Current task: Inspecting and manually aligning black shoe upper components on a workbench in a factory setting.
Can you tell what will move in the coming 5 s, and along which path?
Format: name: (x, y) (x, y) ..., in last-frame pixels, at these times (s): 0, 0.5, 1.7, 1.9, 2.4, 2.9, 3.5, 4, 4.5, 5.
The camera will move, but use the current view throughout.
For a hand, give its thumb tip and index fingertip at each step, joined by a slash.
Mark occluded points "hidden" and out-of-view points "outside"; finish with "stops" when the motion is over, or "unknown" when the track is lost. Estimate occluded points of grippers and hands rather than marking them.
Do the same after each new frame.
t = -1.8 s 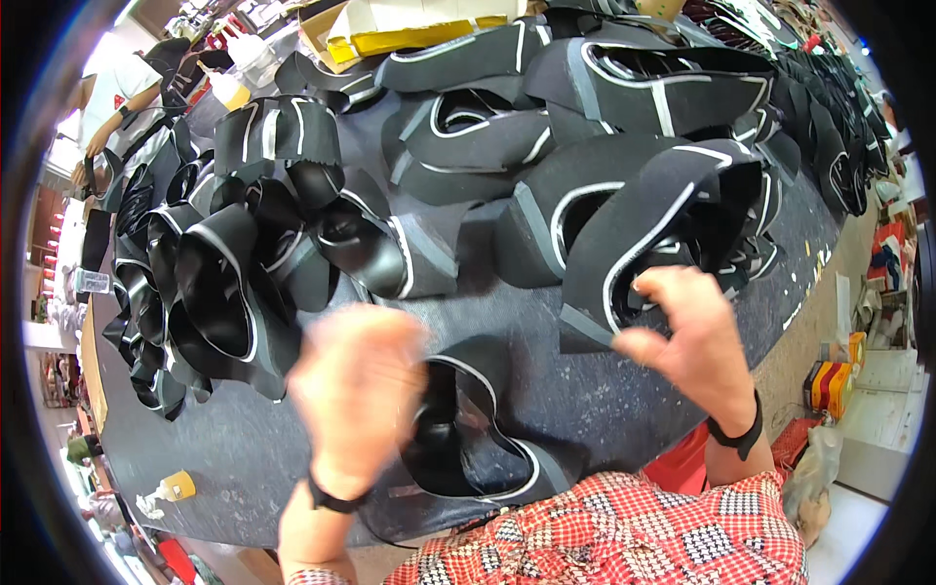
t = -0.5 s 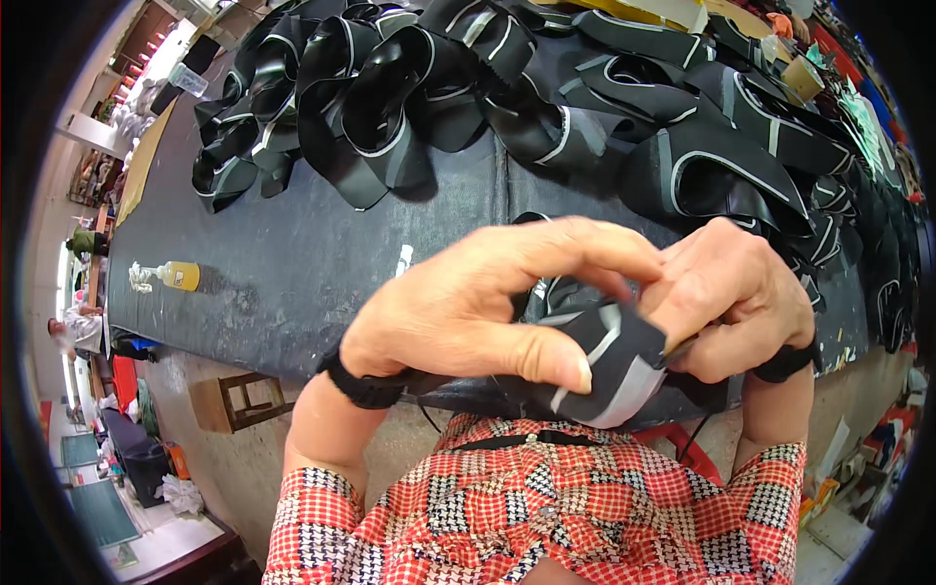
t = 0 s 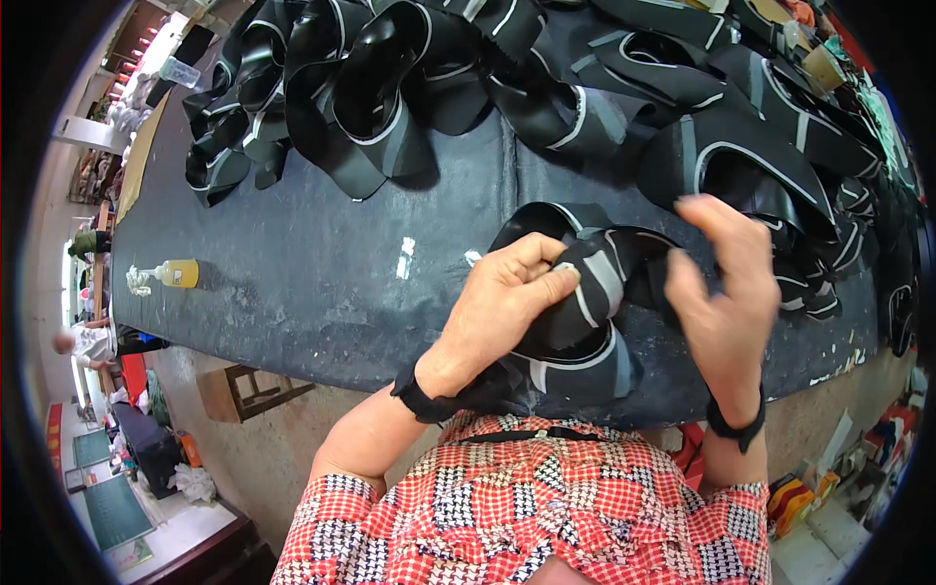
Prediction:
black shoe upper with grey trim: (600, 290) (594, 210) (604, 302) (600, 301) (598, 293) (603, 295) (603, 290) (602, 288) (603, 279) (592, 270)
left hand: (576, 282)/(578, 268) (573, 302)/(575, 230) (558, 257)/(558, 238) (553, 250)/(560, 242) (552, 244)/(550, 234) (556, 240)/(551, 240) (565, 232)/(559, 233) (574, 228)/(568, 224) (572, 236)/(575, 223) (573, 224)/(573, 214)
right hand: (674, 268)/(679, 222) (619, 279)/(644, 221) (593, 241)/(586, 241) (585, 237)/(577, 241) (584, 240)/(572, 239) (588, 240)/(576, 238) (594, 233)/(582, 232) (600, 229)/(593, 222) (607, 233)/(608, 217) (607, 230)/(610, 211)

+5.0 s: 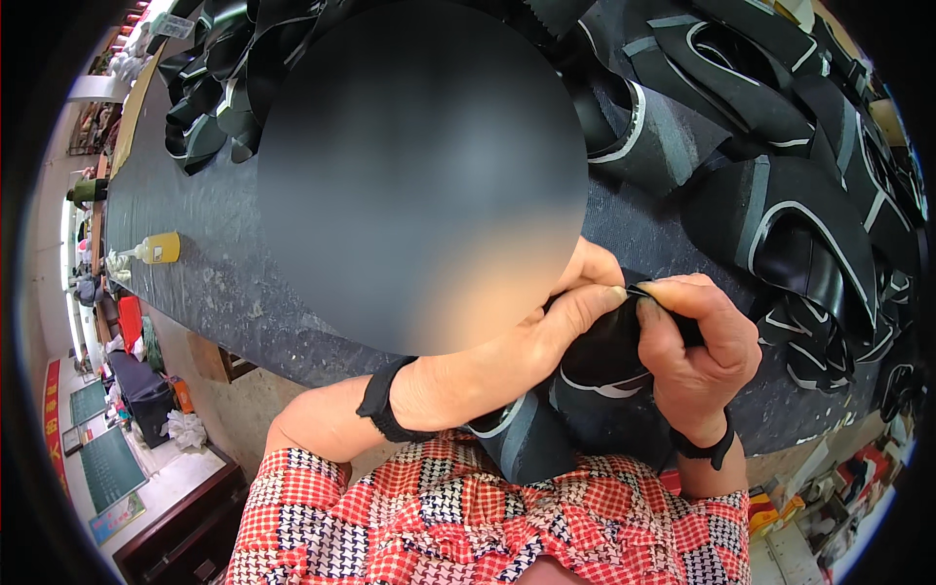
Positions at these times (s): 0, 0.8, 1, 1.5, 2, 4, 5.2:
black shoe upper with grey trim: (611, 366) (621, 367) (624, 352) (617, 398) (611, 456) hidden (312, 41)
black shoe upper with grey trim: (782, 231) (782, 231) (782, 231) (782, 231) (782, 231) (782, 231) (759, 257)
left hand: (600, 298)/(603, 284) (607, 292)/(606, 291) (595, 283)/(598, 282) (582, 366)/(578, 387) (583, 456)/(594, 454) unknown
right hand: (641, 305)/(653, 290) (638, 301)/(642, 277) (650, 328)/(651, 272) (614, 363)/(607, 322) (611, 476)/(622, 440) (700, 406)/(703, 394) (686, 350)/(708, 321)

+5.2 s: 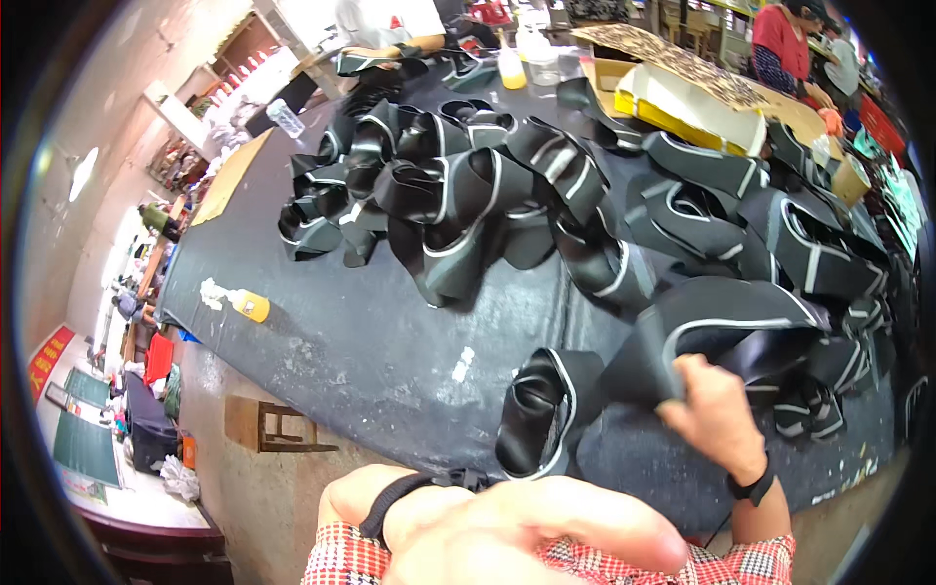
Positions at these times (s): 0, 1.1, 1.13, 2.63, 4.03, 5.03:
black shoe upper with grey trim: (709, 333) (605, 382) (603, 382) (585, 424) (587, 417) (602, 421)
left hand: (569, 582)/(597, 572) (618, 504)/(630, 479) (607, 505)/(620, 482) (573, 406)/(581, 376) (571, 370)/(575, 369) (581, 384)/(581, 375)
right hand: (669, 410)/(680, 383) (608, 341)/(610, 321) (611, 343)/(605, 319) (611, 390)/(608, 363) (595, 386)/(595, 377) (600, 376)/(599, 378)

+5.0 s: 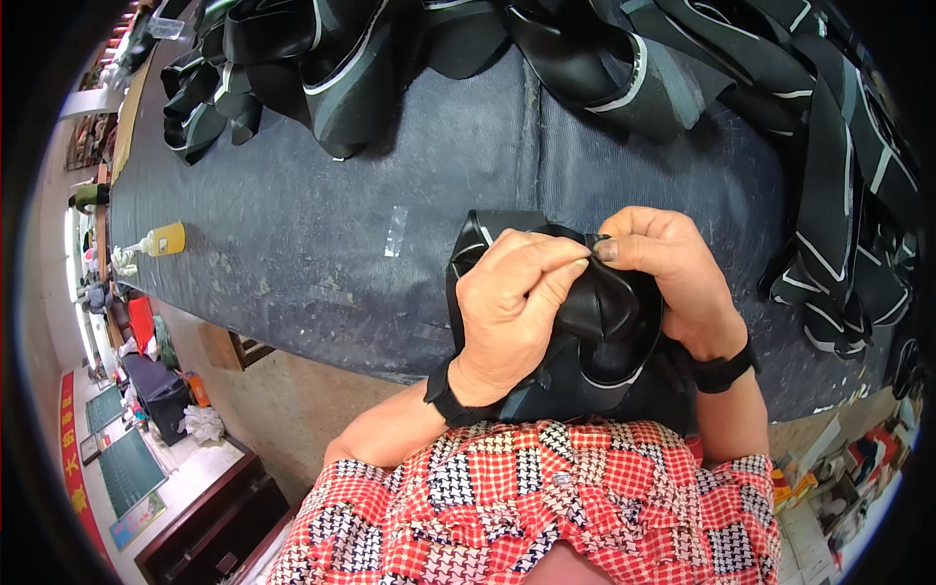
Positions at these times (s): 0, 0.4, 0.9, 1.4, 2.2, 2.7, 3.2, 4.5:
black shoe upper with grey trim: (611, 325) (604, 314) (601, 304) (608, 300) (625, 309) (632, 300) (627, 297) (612, 430)
left hand: (573, 265)/(573, 250) (568, 250)/(568, 240) (578, 236)/(574, 228) (584, 228)/(581, 220) (601, 239)/(601, 226) (612, 243)/(600, 180) (621, 229)/(624, 219) (582, 368)/(587, 363)
right hand: (603, 247)/(600, 249) (609, 258)/(596, 245) (608, 248)/(599, 237) (612, 244)/(601, 236) (627, 249)/(624, 243) (646, 242)/(648, 235) (649, 239)/(653, 229) (637, 379)/(611, 321)

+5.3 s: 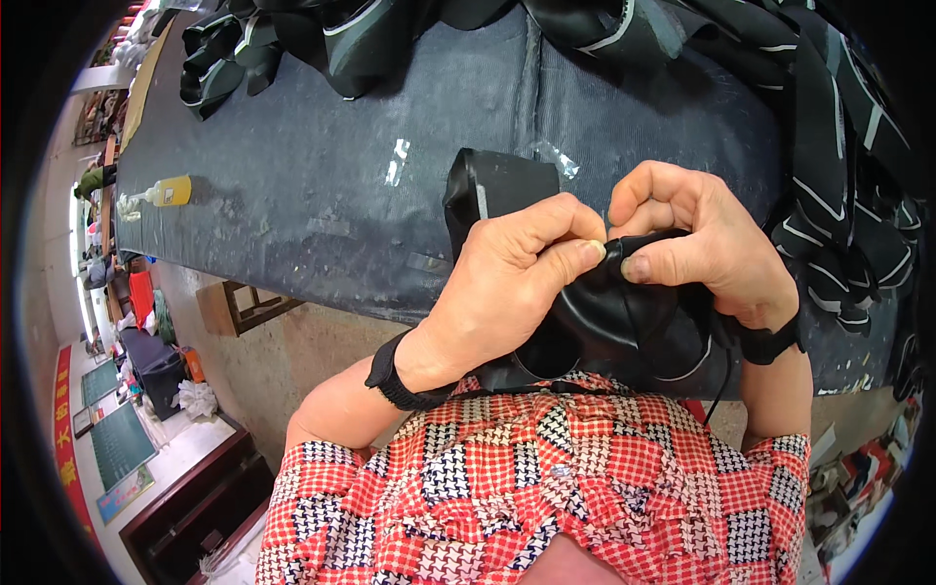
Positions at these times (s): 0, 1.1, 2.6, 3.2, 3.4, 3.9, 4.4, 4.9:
black shoe upper with grey trim: (632, 322) (615, 309) (633, 308) (655, 298) (648, 310) (617, 315) (598, 302) outside
left hand: (599, 257)/(600, 254) (603, 228)/(597, 228) (627, 204)/(623, 225) (630, 288)/(630, 263) (619, 340)/(626, 289) (583, 336)/(568, 327) (562, 300)/(553, 293) outside
right hand: (637, 272)/(620, 227) (630, 247)/(612, 208) (635, 233)/(619, 202) (680, 260)/(647, 197) (673, 280)/(638, 214) (642, 316)/(626, 260) (616, 284)/(599, 235) (772, 130)/(781, 110)

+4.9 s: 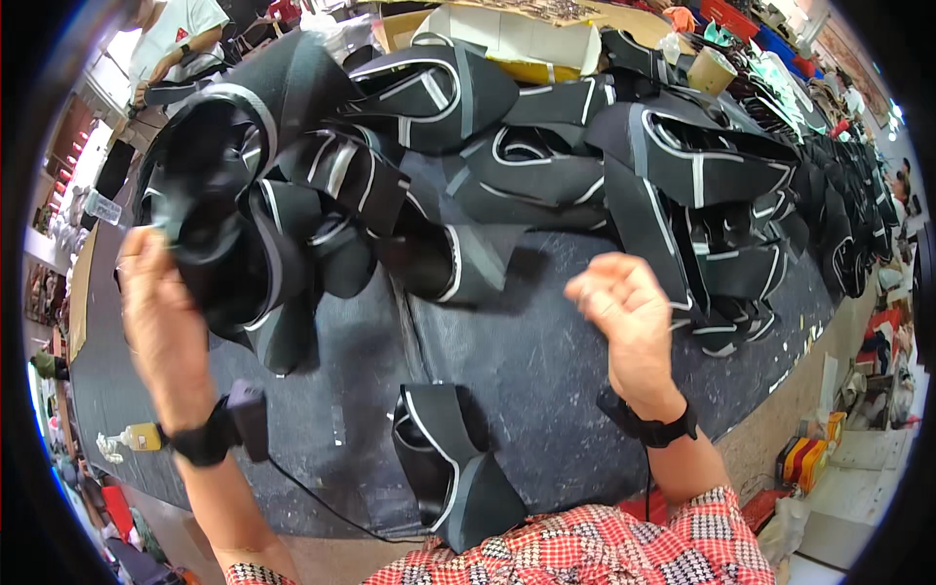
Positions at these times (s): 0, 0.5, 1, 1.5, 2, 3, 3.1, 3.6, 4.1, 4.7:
black shoe upper with grey trim: (234, 161) (273, 263) (334, 369) stops
black shoe upper with grey trim: (643, 234) (620, 234) (497, 362) (466, 394) (496, 425) (508, 459) (508, 459) (513, 448) stops
left hand: (166, 243)/(172, 228) (396, 361)/(387, 346) (502, 448)/(502, 418) (549, 464)/(545, 405) (486, 401)/(490, 373) (492, 429)/(497, 414) (489, 427)/(496, 413) (489, 414)/(490, 405) stops
right hand: (582, 293)/(587, 264) (621, 303)/(639, 294) (568, 433)/(578, 358) (542, 400)/(545, 358) (533, 384)/(504, 381) (518, 416)/(510, 405) (519, 414)/(511, 404) (509, 409)/(507, 398) (502, 401)/(502, 393) (505, 398)/(502, 391)

